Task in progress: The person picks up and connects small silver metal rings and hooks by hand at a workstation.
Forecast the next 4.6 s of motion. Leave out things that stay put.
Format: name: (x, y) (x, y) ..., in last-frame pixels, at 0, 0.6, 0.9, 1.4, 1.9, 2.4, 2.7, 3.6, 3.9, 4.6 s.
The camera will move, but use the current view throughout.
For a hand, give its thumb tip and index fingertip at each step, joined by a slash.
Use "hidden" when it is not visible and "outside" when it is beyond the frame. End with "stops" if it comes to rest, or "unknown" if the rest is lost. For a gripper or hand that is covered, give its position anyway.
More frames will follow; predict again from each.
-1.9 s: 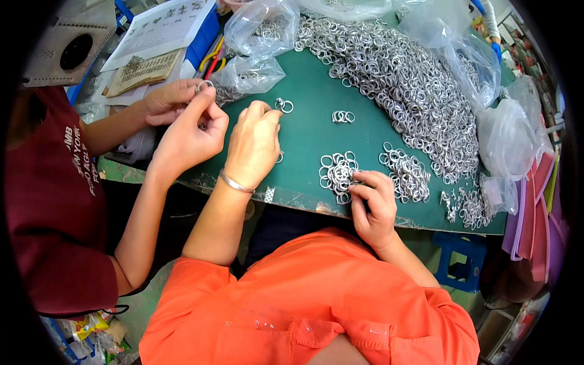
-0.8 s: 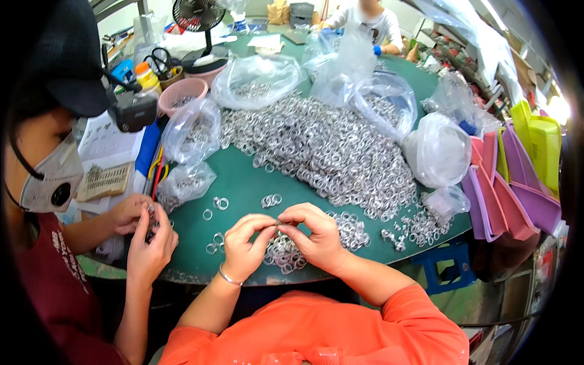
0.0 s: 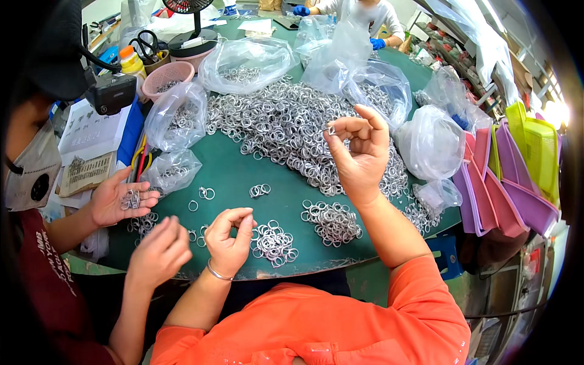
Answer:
clear plastic zip bag: (336, 57) (336, 57) (336, 57) (337, 52) (335, 51) (326, 54) (315, 72) (260, 129) stops
small silver ring: (330, 129) (319, 129) (347, 76) hidden hidden hidden (324, 21) (291, 83) (292, 99) (289, 89)
left hand: (248, 216)/(248, 211) (255, 219)/(255, 214) (255, 218)/(255, 213) (255, 217)/(255, 211) (254, 217)/(254, 211) (255, 215)/(256, 210) (264, 213)/(263, 207) (275, 220)/(274, 216) stops
right hand: (325, 137)/(357, 104) (319, 137)/(322, 120) (349, 79)/(348, 71) (322, 74)/(325, 70) (327, 76)/(325, 71) (347, 28)/(346, 22) (322, 19)/(317, 14) (287, 82)/(281, 81) (282, 94)/(278, 93) (281, 90)/(271, 80)

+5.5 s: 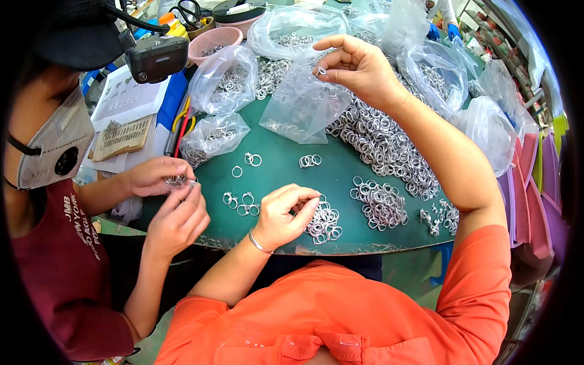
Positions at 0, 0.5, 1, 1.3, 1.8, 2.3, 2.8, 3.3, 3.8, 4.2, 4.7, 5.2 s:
clear plastic zip bag: (304, 102) (302, 103) (301, 108) (286, 111) stops
silver ring with setting: (249, 158) (249, 158) (249, 158) (249, 158) (257, 159) (267, 160) (254, 118) hidden hidden hidden hidden hidden
silver ring: (255, 160) (255, 160) (255, 160) (255, 160) (255, 160) (255, 160) (255, 160) (255, 160) (267, 157) (267, 159) hidden hidden
left hand: (315, 200)/(316, 195) (315, 201)/(316, 194) (316, 200)/(317, 194) (317, 201)/(319, 197) (329, 220)/(328, 217) stops
right hand: (322, 75)/(313, 49) (323, 77)/(316, 64) (332, 78)/(317, 70) (318, 56)/(295, 39) (253, 158)/(252, 149) (269, 173)/(263, 127) (249, 110)/(248, 114) (250, 122)/(242, 115) (267, 159)/(267, 155) (268, 163)/(261, 158) (253, 97)/(248, 90) (243, 172)/(239, 163)

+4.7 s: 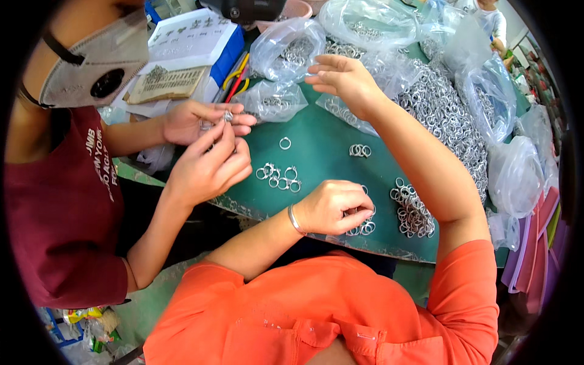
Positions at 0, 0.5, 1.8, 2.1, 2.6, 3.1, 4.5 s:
clear plastic zip bag: (383, 80) (383, 80) (383, 80) (383, 80) (383, 80) (383, 80) (417, 189)
left hand: (366, 213)/(367, 210) (367, 214)/(367, 211) (370, 214)/(367, 212) (372, 216)/(367, 213) (287, 195)/(276, 170) (271, 195)/(259, 176) (370, 180)/(374, 141)
right hand: (318, 73)/(312, 65) (288, 146)/(286, 136) (291, 104)/(277, 89) (319, 130)/(314, 125) (349, 192)/(343, 177) (386, 70)/(399, 39) (411, 213)/(402, 160)

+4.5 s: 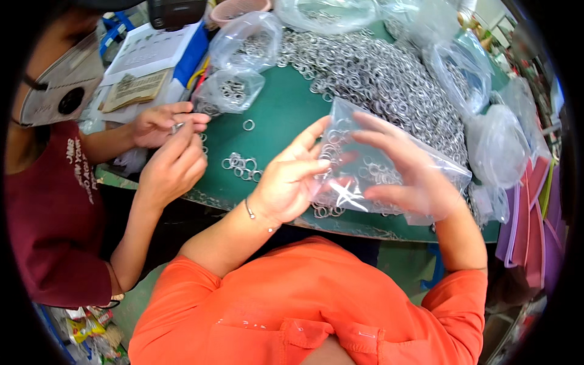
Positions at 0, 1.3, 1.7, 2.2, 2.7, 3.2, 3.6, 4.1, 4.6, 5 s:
clear plastic zip bag: (383, 164) (330, 81) (316, 87) stops
handful of silver rings: (330, 155) (382, 152) (391, 157) (316, 158) (288, 172) (281, 176) (275, 180) (278, 179) (272, 185) (271, 188)
left hand: (327, 157)/(333, 120) (288, 78)/(297, 76) (286, 87)/(288, 89) (308, 132)/(329, 129) (270, 150)/(295, 134) (264, 154)/(293, 133) (265, 162)/(289, 132) (261, 165)/(290, 139) (269, 167)/(290, 150) (267, 164)/(279, 158)
right hand: (377, 188)/(360, 134) (398, 142)/(386, 134) (410, 147)/(393, 135) (312, 159)/(313, 137) (301, 187)/(308, 165) (300, 177)/(303, 170) (285, 168)/(287, 160) (278, 177)/(283, 161) (283, 177)/(291, 148) (283, 174)/(290, 145)

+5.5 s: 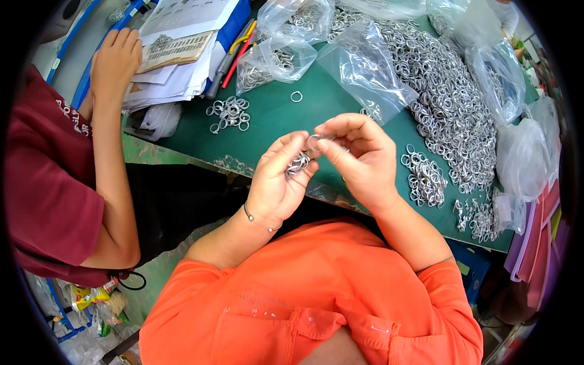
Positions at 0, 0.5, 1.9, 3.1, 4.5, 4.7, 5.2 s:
handful of silver rings: (297, 164) (281, 143) (299, 118) (279, 107) (193, 81) (161, 100) (161, 100)
left hand: (286, 138)/(301, 129) (241, 118)/(289, 99) (243, 98)/(279, 70) (231, 154)/(236, 155) (241, 133)/(256, 130) (246, 128)/(260, 126) (240, 138)/(244, 139)
right hand: (323, 143)/(328, 122) (297, 148)/(300, 127) (318, 92)/(294, 97) (257, 129)/(240, 118) (207, 70)/(194, 69) (231, 86)/(219, 82) (252, 144)/(241, 131)

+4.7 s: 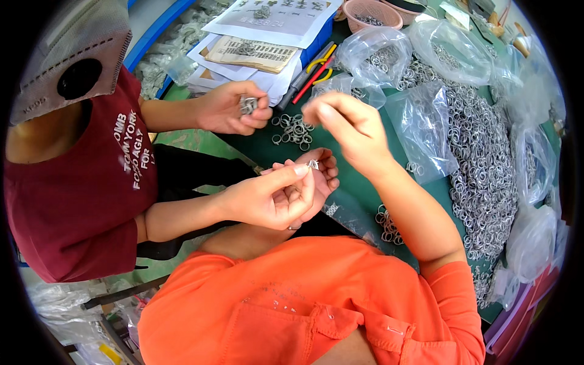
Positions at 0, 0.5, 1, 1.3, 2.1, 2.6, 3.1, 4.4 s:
silver ring with diamond-shaped head: (313, 165) (321, 164) (344, 154) (346, 158) (349, 154) (348, 153) stops
left hand: (313, 152)/(325, 154) (307, 161)/(311, 164) (331, 157)/(344, 155) (339, 165)/(343, 161) (336, 161)/(344, 155) (333, 157)/(343, 156) (330, 156)/(342, 155) (325, 157)/(332, 157)
right hand: (317, 117)/(306, 108) (320, 174)/(313, 159) (352, 157)/(342, 145) (352, 163)/(341, 149) (354, 159)/(347, 144) (353, 158)/(348, 143) (351, 161)/(351, 145) (353, 158)/(359, 141)

